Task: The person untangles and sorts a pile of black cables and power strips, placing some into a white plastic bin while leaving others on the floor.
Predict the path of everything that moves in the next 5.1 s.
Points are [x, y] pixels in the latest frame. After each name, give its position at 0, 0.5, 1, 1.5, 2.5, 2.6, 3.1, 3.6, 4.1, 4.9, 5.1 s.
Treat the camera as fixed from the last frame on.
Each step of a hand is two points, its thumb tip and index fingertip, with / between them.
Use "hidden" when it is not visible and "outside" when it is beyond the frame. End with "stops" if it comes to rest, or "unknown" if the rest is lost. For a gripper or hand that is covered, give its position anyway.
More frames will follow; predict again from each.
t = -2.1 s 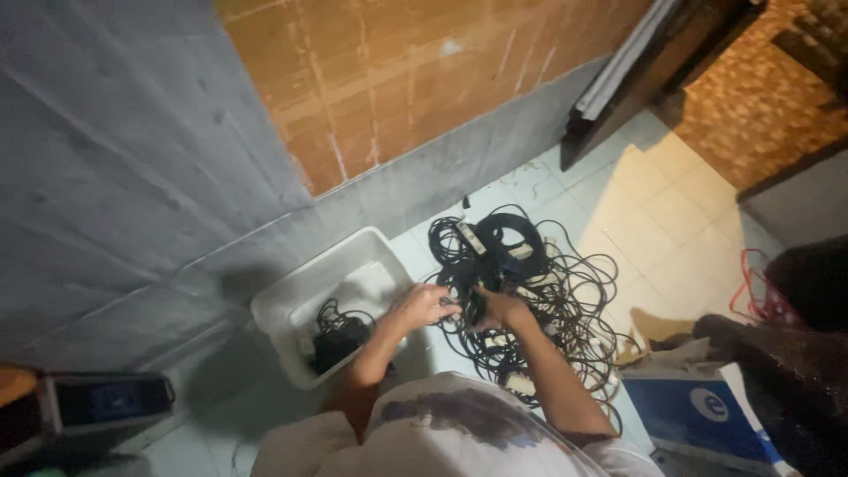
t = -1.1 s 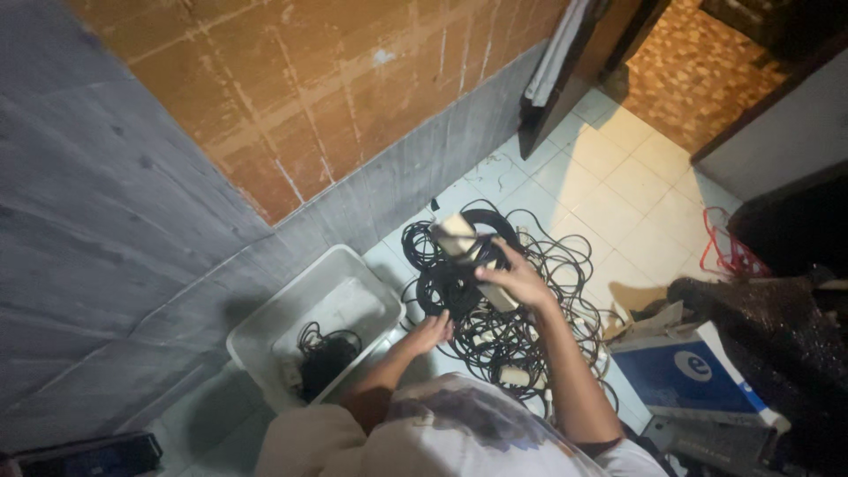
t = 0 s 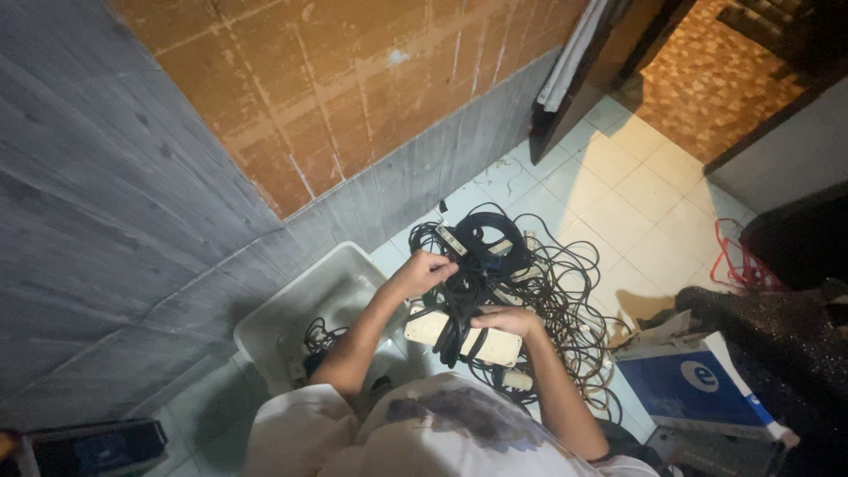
cream power strip with black cord: [462, 338] [476, 292] [461, 280] [466, 286] [474, 294] [482, 270] [486, 273] [471, 323] [491, 291] [487, 300] [486, 312]
left hand: [455, 268]/[442, 277] [452, 295]/[463, 284] [438, 302]/[423, 313] [423, 285]/[430, 269] [473, 285]/[472, 282] [466, 296]/[463, 296] [451, 301]/[445, 294] [476, 251]/[466, 247] [466, 324]/[466, 311] [455, 311]/[456, 303] [457, 285]/[458, 279]
right hand: [476, 321]/[466, 320] [498, 290]/[484, 272] [463, 270]/[465, 266] [453, 281]/[466, 278] [500, 295]/[479, 271] [502, 278]/[489, 255] [482, 274]/[491, 264] [488, 316]/[479, 309] [508, 303]/[491, 277] [480, 299]/[481, 293] [481, 302]/[481, 303]

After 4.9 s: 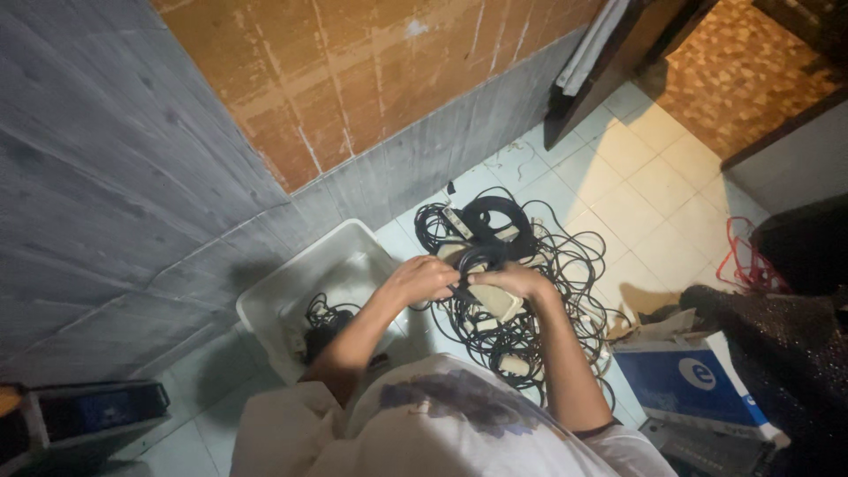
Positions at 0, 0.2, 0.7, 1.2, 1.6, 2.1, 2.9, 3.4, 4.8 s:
cream power strip with black cord: [481, 280] [480, 292] [479, 309] [496, 306] [504, 291] [480, 300] [480, 309] [470, 309] [457, 287]
left hand: [449, 291]/[450, 283] [451, 265]/[452, 259] [477, 257]/[484, 250] [487, 283]/[493, 284] [472, 282]/[486, 287] [432, 278]/[474, 285] [450, 307]/[479, 298] [436, 303]/[472, 298] [425, 279]/[457, 273]
right hand: [474, 279]/[476, 273] [475, 282]/[475, 282] [501, 308]/[483, 322] [526, 311]/[504, 300] [529, 297]/[507, 297] [498, 312]/[483, 300] [492, 317]/[485, 311] [485, 322]/[474, 309] [464, 301]/[468, 294]

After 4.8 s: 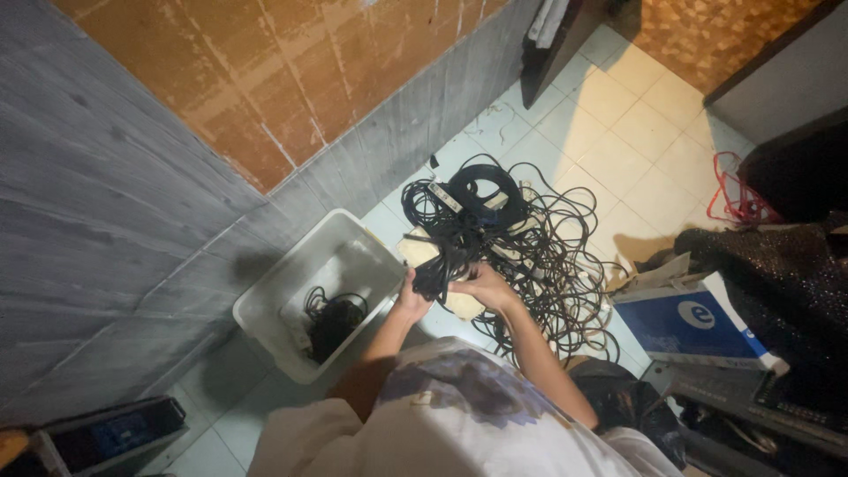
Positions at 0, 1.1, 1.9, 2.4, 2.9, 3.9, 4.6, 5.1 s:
cream power strip with black cord: [443, 273] [457, 227] [462, 296] [448, 290] [452, 259] [464, 251] [440, 285] [444, 259]
left hand: [409, 270]/[441, 258] [435, 262]/[446, 266] [466, 274]/[444, 275] [459, 232]/[447, 238] [439, 245]/[441, 225] [464, 239]/[441, 239] [450, 228]/[437, 230] [422, 251]/[427, 264]
right hand: [451, 287]/[454, 279] [444, 255]/[490, 202] [457, 310]/[461, 282] [466, 302]/[449, 277] [472, 279]/[447, 237] [458, 251]/[468, 218] [458, 278]/[441, 271] [470, 279]/[440, 245]

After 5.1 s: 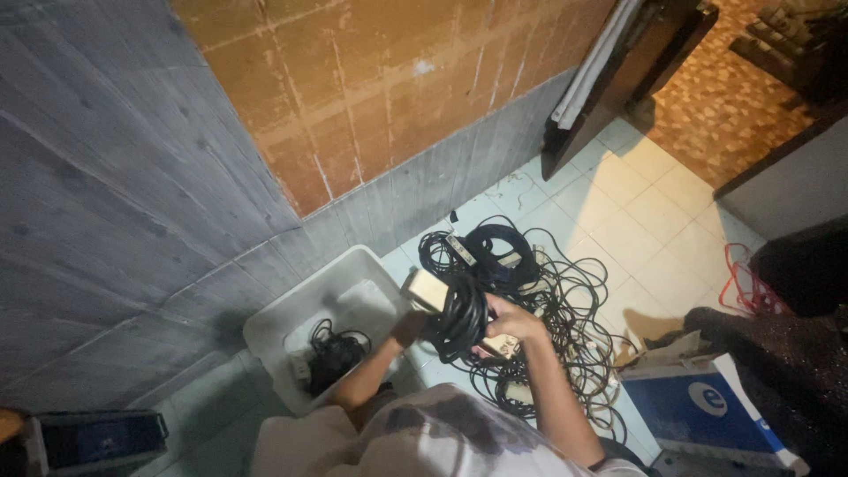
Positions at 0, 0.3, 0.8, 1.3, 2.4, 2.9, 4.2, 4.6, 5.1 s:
cream power strip with black cord: [462, 314] [469, 272] [454, 307] [438, 341] [474, 263] [449, 345] [453, 283] [455, 324] [447, 355]
left hand: [441, 304]/[444, 318] [436, 336]/[438, 340] [431, 295]/[414, 296] [448, 296]/[430, 294] [440, 333]/[430, 341] [455, 343]/[435, 326] [430, 313]/[438, 350] [443, 353]/[430, 341] [435, 282]/[428, 291]
right hand: [486, 335]/[461, 299] [475, 293]/[477, 255] [449, 313]/[457, 286] [450, 347]/[446, 336] [473, 275]/[484, 257] [456, 341]/[467, 319] [454, 293]/[463, 280] [456, 336]/[461, 314] [477, 358]/[448, 341]

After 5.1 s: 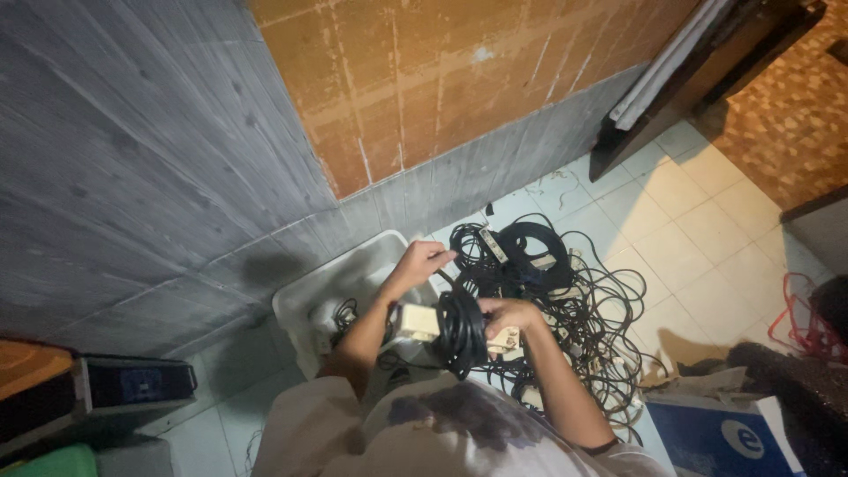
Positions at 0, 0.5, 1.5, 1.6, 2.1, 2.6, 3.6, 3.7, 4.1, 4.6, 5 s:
cream power strip with black cord: [458, 330] [473, 270] [459, 327] [459, 329] [445, 339] [424, 334] [423, 326] [410, 336] [352, 376] [298, 389] [302, 388]
left hand: [454, 257]/[446, 265] [442, 297]/[437, 303] [473, 345]/[484, 315] [478, 336]/[481, 286] [453, 337]/[451, 300] [429, 316]/[424, 301] [389, 313]/[412, 311] [377, 327]/[400, 322] [312, 377]/[336, 364] [265, 388]/[289, 376] [286, 400]/[286, 389]
right hand: [488, 336]/[460, 317] [497, 283]/[477, 270] [471, 308]/[464, 326] [474, 305]/[463, 321] [458, 310]/[452, 331] [454, 296]/[440, 319] [429, 337]/[443, 299] [421, 345]/[432, 306] [362, 385]/[366, 339] [305, 399]/[312, 363] [307, 400]/[311, 369]

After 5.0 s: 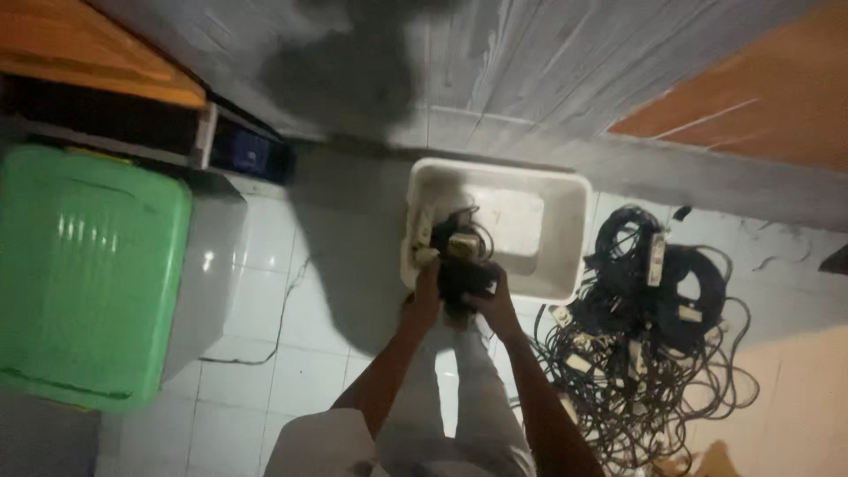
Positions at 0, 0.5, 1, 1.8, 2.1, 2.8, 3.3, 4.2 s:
cream power strip with black cord: [464, 278] [453, 270] [449, 254] [443, 254] [442, 256] [440, 257] [434, 253] [457, 194]
left hand: [437, 275]/[439, 258] [427, 244]/[429, 244] [437, 247]/[428, 247] [445, 275]/[438, 277] [443, 275]/[436, 274] [439, 270]/[436, 254] [441, 274]/[433, 254] [491, 293]/[489, 267]
right hand: [468, 301]/[488, 266] [451, 273]/[469, 248] [446, 269]/[463, 247] [443, 273]/[453, 261] [446, 275]/[454, 259] [433, 285]/[443, 270] [438, 284]/[446, 275] [532, 280]/[553, 260]

